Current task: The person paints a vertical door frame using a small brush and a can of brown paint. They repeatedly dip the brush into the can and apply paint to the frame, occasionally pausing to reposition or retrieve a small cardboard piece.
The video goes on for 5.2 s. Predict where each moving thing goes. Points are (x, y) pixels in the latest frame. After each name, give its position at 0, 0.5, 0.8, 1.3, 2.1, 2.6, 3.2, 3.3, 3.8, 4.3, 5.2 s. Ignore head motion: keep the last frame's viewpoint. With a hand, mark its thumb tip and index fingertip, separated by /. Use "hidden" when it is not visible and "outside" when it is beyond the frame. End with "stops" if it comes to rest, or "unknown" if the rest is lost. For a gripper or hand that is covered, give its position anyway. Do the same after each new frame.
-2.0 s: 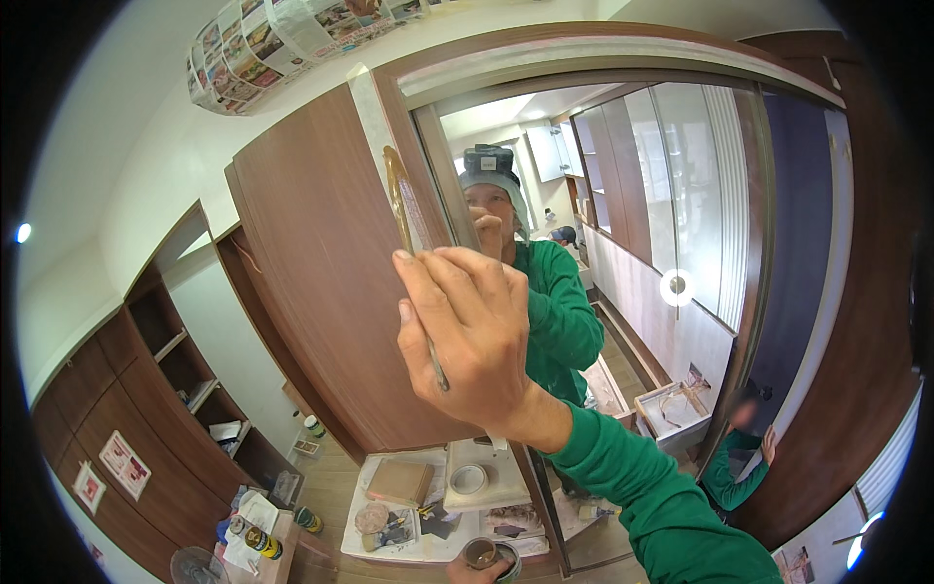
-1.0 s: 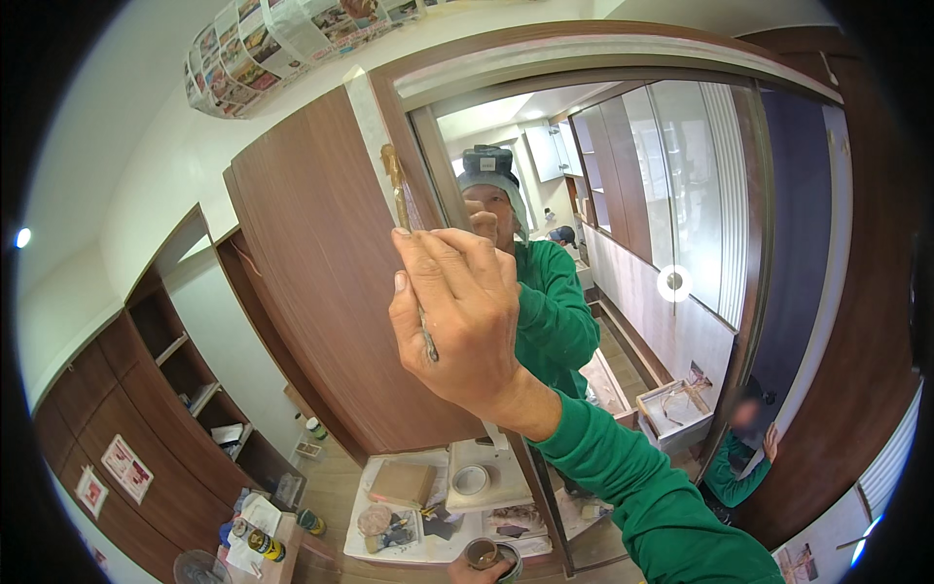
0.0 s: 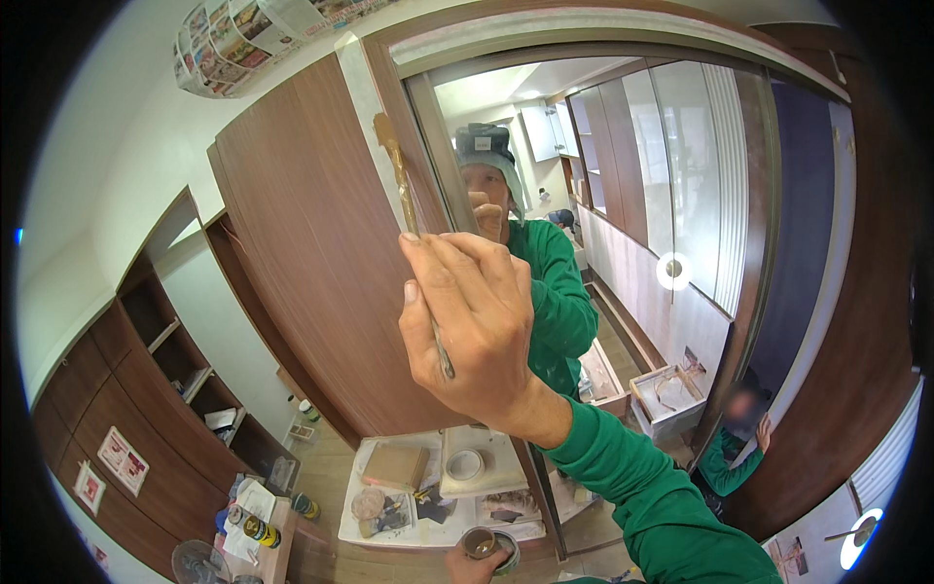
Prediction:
small thin paintbrush: (414, 248) (413, 260) (403, 244) (630, 435) (695, 500) (697, 515) (655, 530) (640, 533) (607, 539) (601, 534) (633, 533)
small cans of brown paint: (486, 547) (486, 545) (487, 544) (508, 540) (604, 525) (609, 526) (592, 531) (590, 530) (585, 530) (581, 524) (596, 519)
left hand: (508, 548)/(494, 535) (507, 545)/(492, 532) (508, 543)/(494, 530) (530, 540)/(510, 529) (621, 533)/(605, 503) (624, 536)/(608, 501) (602, 541)/(592, 505) (599, 541)/(592, 505) (590, 538)/(590, 503) (590, 532)/(590, 500) (609, 529)/(611, 501)
right hand: (413, 293)/(412, 233) (411, 308)/(408, 247) (402, 287)/(399, 233) (673, 466)/(646, 443) (710, 510)/(703, 496) (702, 521)/(703, 510) (653, 535)/(653, 525) (634, 537)/(633, 526) (601, 537)/(600, 524) (595, 537)/(600, 530) (628, 535)/(636, 530)

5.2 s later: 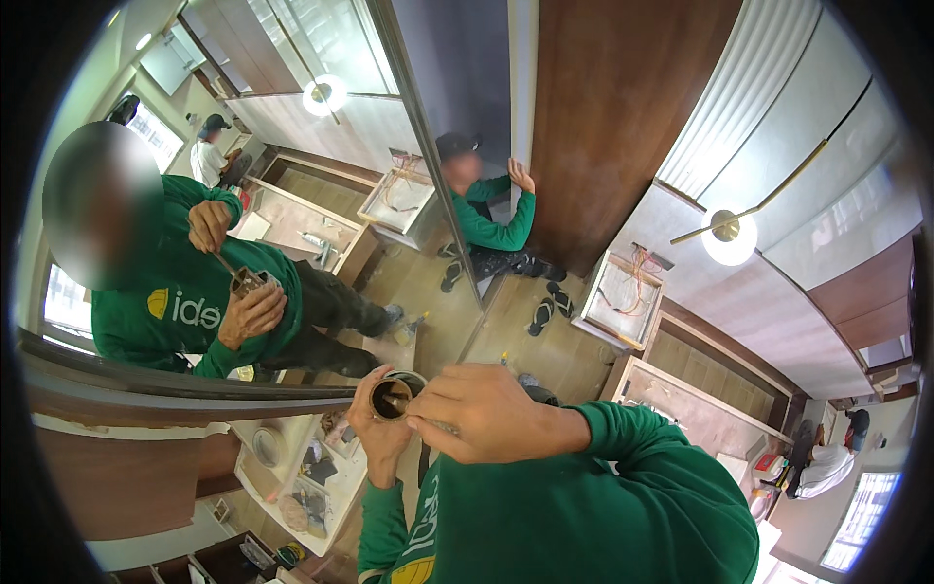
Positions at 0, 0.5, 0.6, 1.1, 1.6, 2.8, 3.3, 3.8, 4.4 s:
small thin paintbrush: (420, 416) (430, 424) (437, 424) (453, 400) (485, 403) (412, 421) (372, 444) (391, 413) (507, 405)
small cans of brown paint: (395, 397) (383, 397) (382, 396) (387, 379) (385, 377) (326, 422) (358, 456) (389, 435) (472, 393)
left hand: (417, 395)/(391, 370) (407, 395)/(375, 371) (405, 393)/(372, 370) (411, 381)/(372, 352) (410, 380)/(368, 352) (353, 407)/(308, 390) (380, 450)/(334, 443) (409, 434)/(366, 426) (491, 406)/(476, 363)
right hand: (418, 422)/(419, 412) (444, 442)/(431, 431) (448, 449)/(438, 432) (476, 413)/(447, 407) (523, 412)/(490, 416) (473, 452)/(431, 418) (393, 435)/(379, 435) (412, 417)/(387, 404) (535, 365)/(510, 313)

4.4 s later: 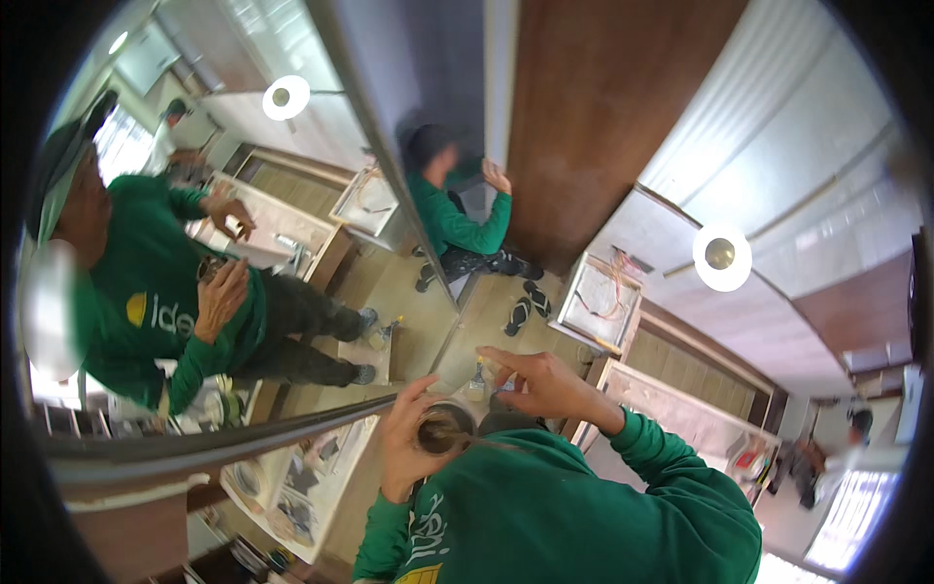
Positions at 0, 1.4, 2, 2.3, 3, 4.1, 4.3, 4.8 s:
small thin paintbrush: (479, 441) (491, 326) (537, 421) (527, 523) outside outside outside outside
small cans of brown paint: (444, 429) (484, 357) (521, 434) (558, 537) outside outside outside outside
left hand: (464, 440)/(447, 399) (499, 360)/(495, 335) (531, 441)/(537, 422) (558, 549)/(569, 536) outside outside outside outside
right hand: (507, 398)/(480, 347) (522, 545)/(531, 541) (474, 557)/(473, 556) (414, 573)/(409, 570) outside (361, 527)/(362, 528) (318, 517)/(320, 510) (267, 469)/(274, 464)

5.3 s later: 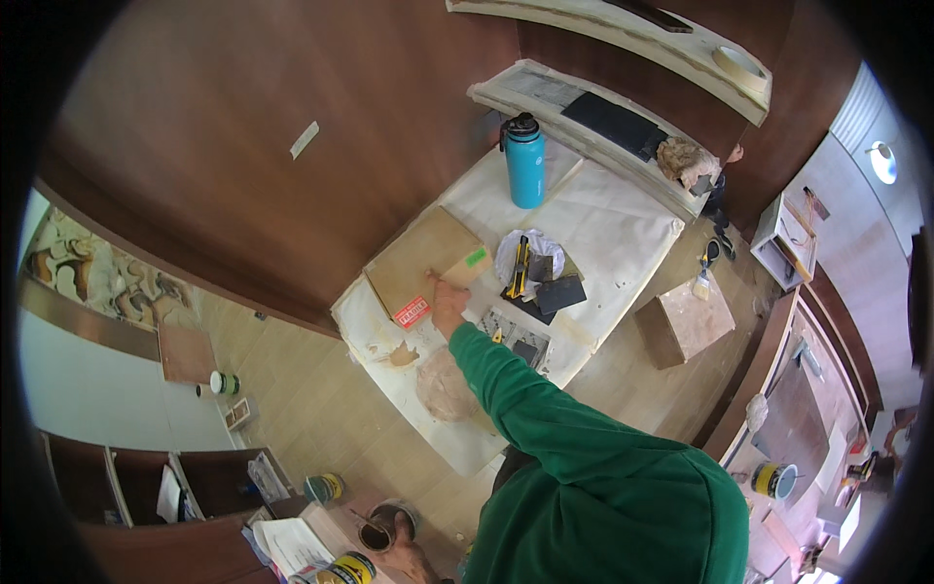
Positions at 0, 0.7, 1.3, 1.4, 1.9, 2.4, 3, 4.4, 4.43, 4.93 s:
small thin paintbrush: (368, 523) (352, 420) (616, 342) (641, 332) (687, 293) (726, 255) hidden hidden hidden (735, 259)
small cans of brown paint: (385, 529) (366, 436) (619, 355) (643, 344) (702, 273) (721, 268) (706, 292) (707, 281) (709, 280) (731, 272)
flat cardboard box: (428, 264) (686, 339) (809, 396) (810, 391) (795, 351) (751, 310) (725, 321) (741, 310) stops
left hand: (399, 514)/(368, 509) (393, 430)/(370, 414) (635, 360)/(620, 327) (657, 350)/(644, 315) (709, 282)/(702, 251) (724, 271)/(710, 243) (710, 286)/(688, 268) (712, 283)/(692, 263) (713, 282)/(693, 261) (733, 279)/(720, 257)
right hand: (426, 271)/(453, 285) (707, 357)/(699, 348) (808, 418)/(798, 410) (807, 417)/(798, 411) (783, 387)/(777, 385) (733, 341)/(729, 343) (706, 351)/(704, 350) (732, 344)/(731, 330) (732, 346)/(730, 332) (730, 347)/(730, 337)

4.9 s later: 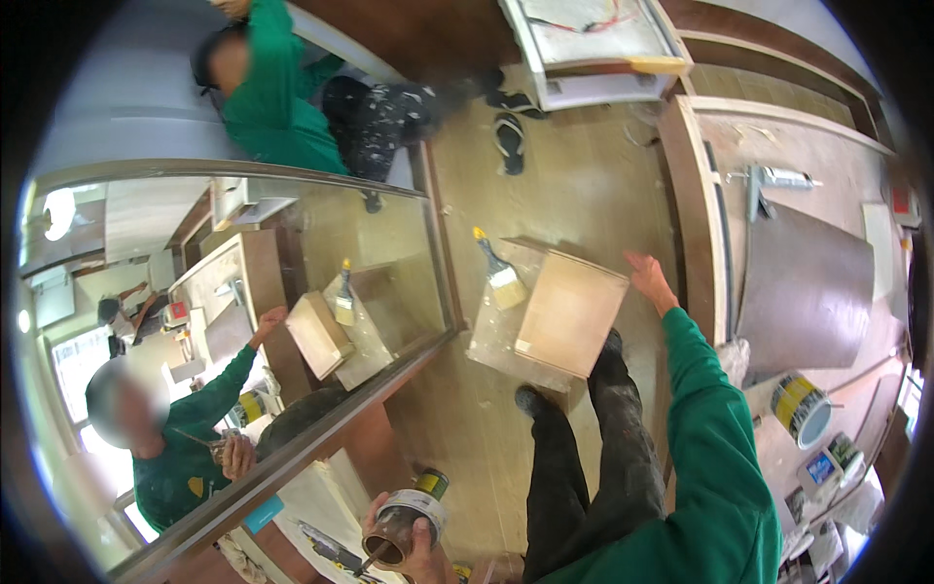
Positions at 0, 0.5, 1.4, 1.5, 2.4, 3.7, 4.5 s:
small thin paintbrush: (369, 561) (376, 560) (388, 559) (391, 559) (372, 562) (406, 561) (425, 555)
small cans of brown paint: (400, 530) (403, 533) (414, 541) (416, 541) (419, 537) (433, 537) (448, 533)
left hand: (420, 519)/(376, 504) (417, 522)/(375, 504) (437, 525)/(394, 515) (437, 523)/(395, 514) (438, 531)/(393, 509) (455, 527)/(407, 510) (472, 522)/(434, 506)
right hand: (624, 271)/(617, 249) (584, 331)/(596, 325) (589, 306)/(617, 282) (602, 296)/(631, 278) (577, 330)/(611, 325) (530, 356)/(557, 284) (591, 321)/(600, 310)

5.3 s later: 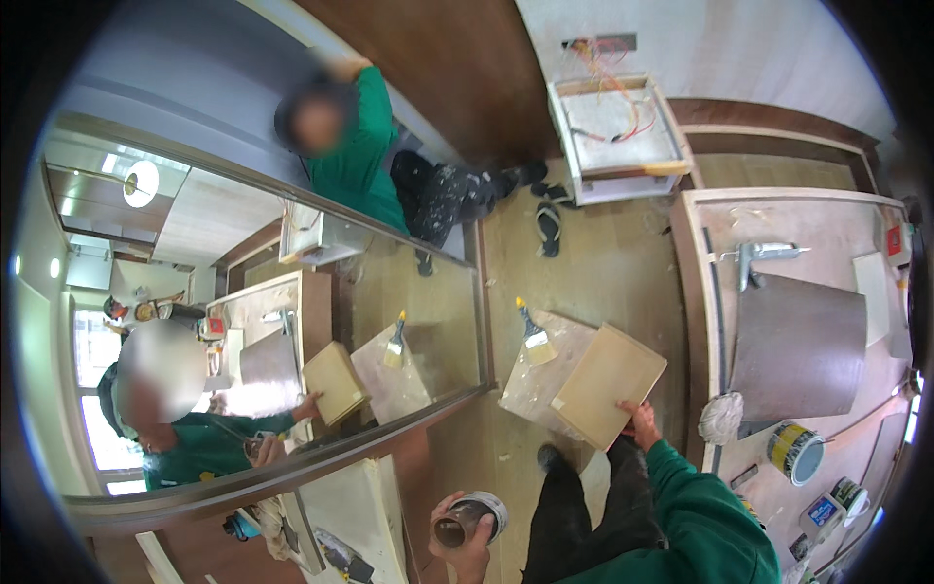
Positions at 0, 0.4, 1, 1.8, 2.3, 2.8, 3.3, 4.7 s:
small thin paintbrush: (441, 527) (418, 520) (400, 531) outside (431, 579) (443, 583) (436, 554) outside
small cans of brown paint: (468, 521) (432, 530) (417, 540) (443, 581) (452, 576) (461, 581) (448, 559) outside
flat cardboard box: (609, 385) (631, 399) (608, 353) (568, 398) (569, 399) (569, 401) (623, 422) outside
left hand: (489, 516)/(453, 497) (451, 529)/(427, 511) (435, 538)/(405, 515) (461, 575)/(432, 558) (472, 570)/(434, 556) (486, 574)/(460, 563) (468, 559)/(436, 539) outside
right hand: (620, 403)/(629, 399) (638, 418)/(643, 409) (615, 373)/(620, 334) (572, 416)/(568, 389) (561, 425)/(566, 407) (575, 420)/(581, 385) (626, 454)/(648, 424) outside

